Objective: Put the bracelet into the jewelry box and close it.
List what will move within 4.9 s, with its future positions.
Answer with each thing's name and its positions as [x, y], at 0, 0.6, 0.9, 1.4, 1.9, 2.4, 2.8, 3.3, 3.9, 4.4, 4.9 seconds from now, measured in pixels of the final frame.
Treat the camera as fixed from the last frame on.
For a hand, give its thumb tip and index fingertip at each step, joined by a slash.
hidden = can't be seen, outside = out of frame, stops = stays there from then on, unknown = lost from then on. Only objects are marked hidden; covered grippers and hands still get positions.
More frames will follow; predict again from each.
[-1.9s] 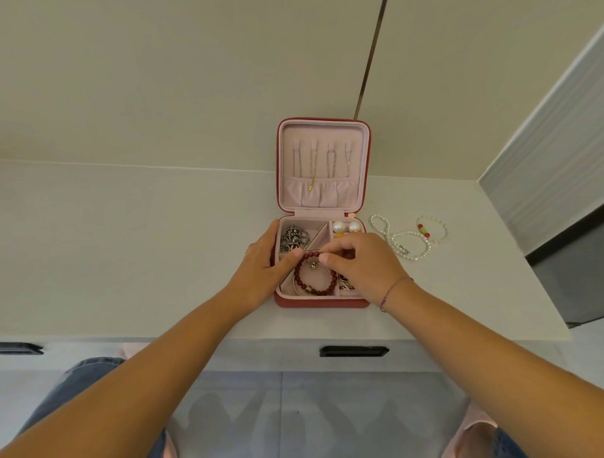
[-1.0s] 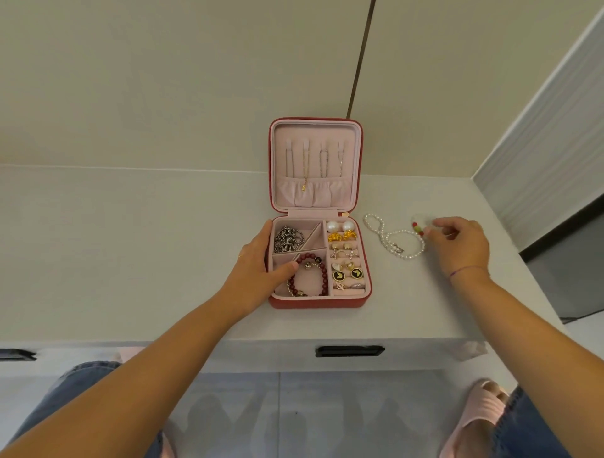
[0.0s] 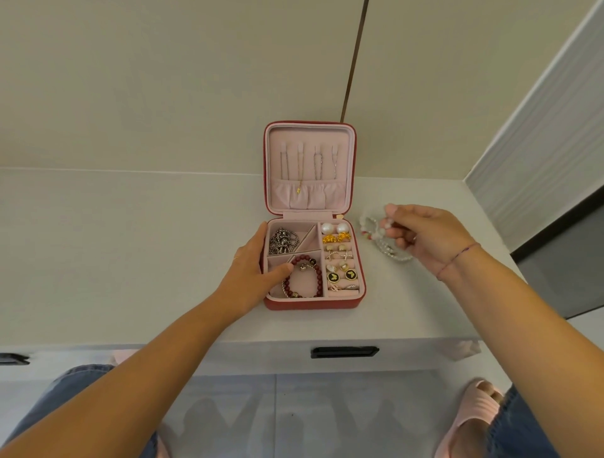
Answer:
pale bracelet with red and yellow beads: [375, 226] [294, 277] [300, 282] [300, 284] [300, 284] [300, 284] [300, 284] [300, 284] [300, 284] hidden hidden
white pearl strand: [391, 246] [391, 246] [391, 246] [391, 246] [377, 235] [391, 228] [338, 250] [325, 254] [314, 242] [303, 272] [297, 276]
left hand: [294, 260]/[288, 225] [281, 239]/[293, 225] [296, 257]/[290, 226] [298, 264]/[288, 227] [298, 265]/[286, 225] [304, 236]/[283, 204] [354, 255]/[357, 235] [325, 242]/[322, 264] [289, 237]/[295, 232] [291, 262]/[293, 258] [291, 269]/[293, 256]
right hand: [385, 207]/[385, 213] [296, 258]/[299, 263] [305, 260]/[305, 263] [366, 237]/[368, 232] [376, 242]/[383, 247] [402, 206]/[398, 207] [352, 234]/[338, 240] [342, 251]/[336, 237] [337, 241]/[334, 229] [322, 260]/[317, 249] [323, 254]/[304, 251]

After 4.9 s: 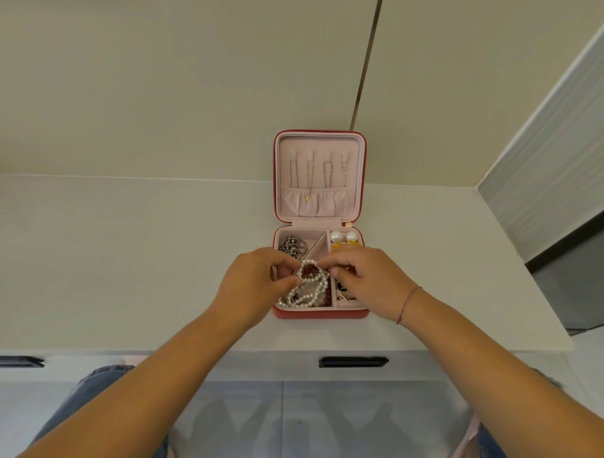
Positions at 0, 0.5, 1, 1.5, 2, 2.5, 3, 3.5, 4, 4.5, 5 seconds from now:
left hand: [300, 277]/[302, 265] [301, 285]/[303, 273] [274, 212]/[290, 207] [261, 185]/[278, 173] [270, 220]/[295, 215] [292, 256]/[284, 225] [297, 255]/[272, 218] [347, 306]/[334, 252] [340, 293]/[336, 239] [341, 290]/[332, 237] [340, 290]/[331, 238]
right hand: [332, 264]/[313, 259] [330, 274]/[305, 270] [362, 226]/[362, 210] [378, 195]/[376, 182] [380, 228]/[360, 218] [380, 221]/[363, 215] [361, 220]/[344, 217] [356, 230]/[353, 224] [362, 239]/[357, 236] [376, 263]/[369, 263] [356, 330]/[351, 328]

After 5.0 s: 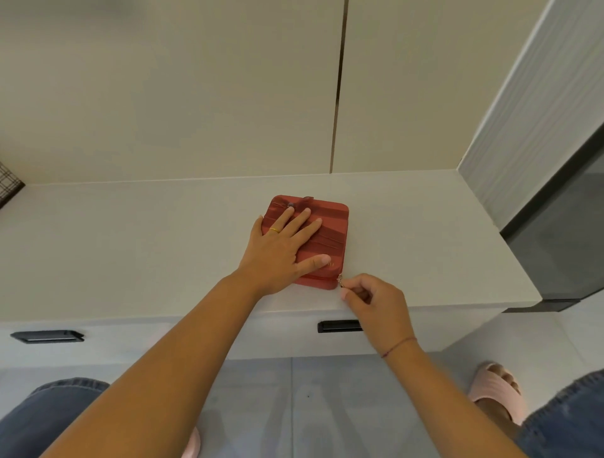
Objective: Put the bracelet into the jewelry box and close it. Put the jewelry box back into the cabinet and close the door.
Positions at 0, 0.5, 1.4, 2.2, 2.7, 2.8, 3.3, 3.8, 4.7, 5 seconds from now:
red jewelry box: [307, 242] [305, 241] [302, 242] [302, 242] [316, 240] [317, 240] [318, 241] [320, 238] [325, 233] [325, 233]
left hand: [326, 254]/[320, 215] [326, 256]/[318, 216] [311, 286]/[303, 287] [263, 277]/[260, 286] [288, 288]/[285, 292] [289, 287]/[286, 290] [269, 269]/[264, 275] [259, 228]/[253, 230] [262, 218]/[258, 222] [262, 216]/[262, 218]
right hand: [344, 291]/[339, 289] [304, 291]/[298, 289] [317, 253]/[342, 224] [320, 255]/[345, 223] [334, 237]/[338, 215] [306, 252]/[319, 227] [307, 257]/[320, 228] [312, 254]/[318, 228] [331, 225]/[350, 215] [332, 223]/[350, 215]

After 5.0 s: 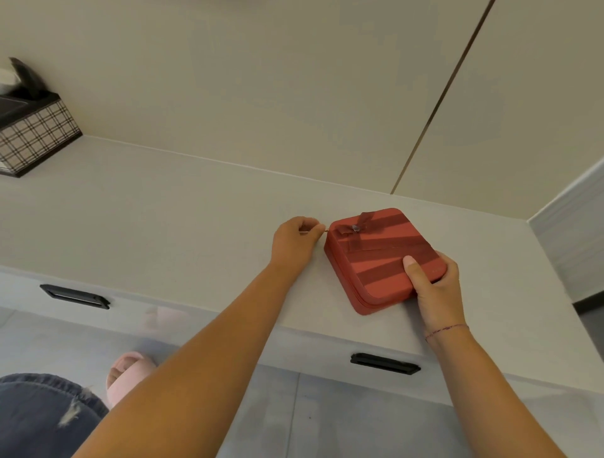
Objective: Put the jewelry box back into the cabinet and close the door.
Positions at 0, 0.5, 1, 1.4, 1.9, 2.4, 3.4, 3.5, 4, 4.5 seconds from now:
white cabinet door with black handle: [381, 372] [381, 372] [381, 372] [381, 372] [382, 381] [382, 411] [372, 434] [368, 441] [351, 454] [346, 453]
left hand: [321, 225]/[319, 227] [354, 255]/[347, 237] [341, 362]/[345, 359] [357, 367]/[363, 367] [358, 383]/[365, 381] [352, 440]/[359, 435] [330, 436]/[328, 449] [326, 456]/outside outside outside
right hand: [403, 254]/[415, 247] [413, 293]/[420, 277] [411, 381]/[410, 372] [405, 375]/[403, 375] [405, 386]/[402, 382] [404, 445]/[402, 443] outside outside outside outside

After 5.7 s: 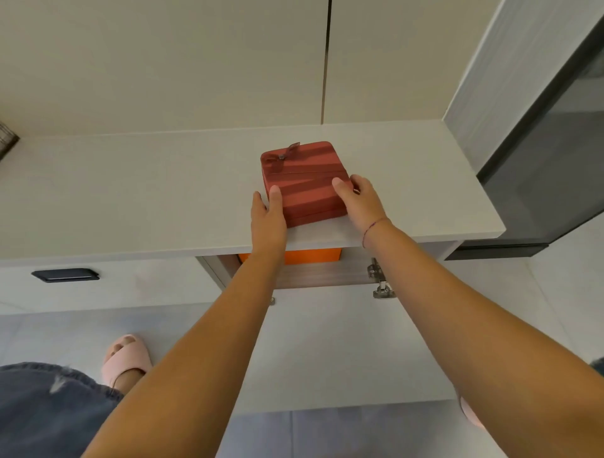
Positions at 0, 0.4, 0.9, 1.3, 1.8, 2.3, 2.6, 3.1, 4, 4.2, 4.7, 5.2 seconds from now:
red jewelry box: [306, 183] [308, 190] [345, 271] [370, 305] [378, 272] [380, 263] [384, 260] [379, 259] [376, 253] stops
left hand: [273, 185]/[260, 187] [279, 183]/[274, 185] [312, 291]/[300, 264] [344, 321]/[338, 297] [366, 294]/[361, 272] [377, 253]/[362, 250] [373, 240]/[373, 245] [397, 265]/[358, 249] [367, 312]/[346, 308] [338, 371]/[333, 381] [307, 382]/[302, 409] [304, 397]/[305, 408]
right hand: [333, 177]/[342, 175] [348, 184]/[340, 183] [397, 287]/[387, 269] [416, 324]/[406, 306] [415, 291]/[410, 282] [412, 279]/[406, 267] [421, 259]/[407, 257] [413, 251]/[402, 250] [402, 319]/[399, 318] [381, 372]/[380, 389] [370, 378]/[365, 389] [380, 387]/[382, 397]

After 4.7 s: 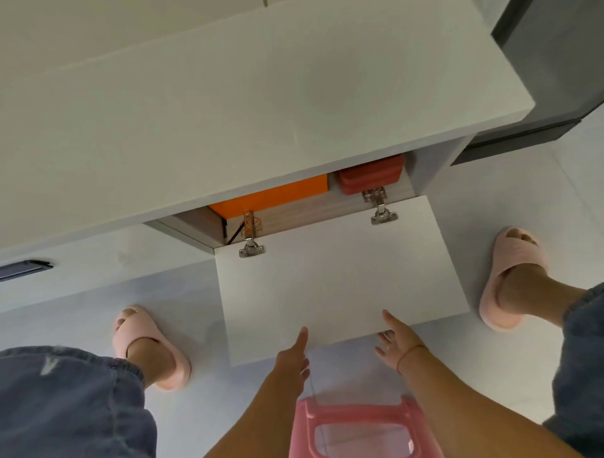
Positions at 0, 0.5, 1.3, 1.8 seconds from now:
white cabinet door with black handle: [337, 279] [337, 279] [327, 242] [326, 220]
left hand: [309, 326]/[309, 351] [308, 342]/[310, 353] [267, 259]/[286, 271] [254, 228]/[274, 244]
right hand: [376, 310]/[373, 319] [386, 318]/[389, 328] [387, 227]/[384, 244] [383, 199]/[370, 211]

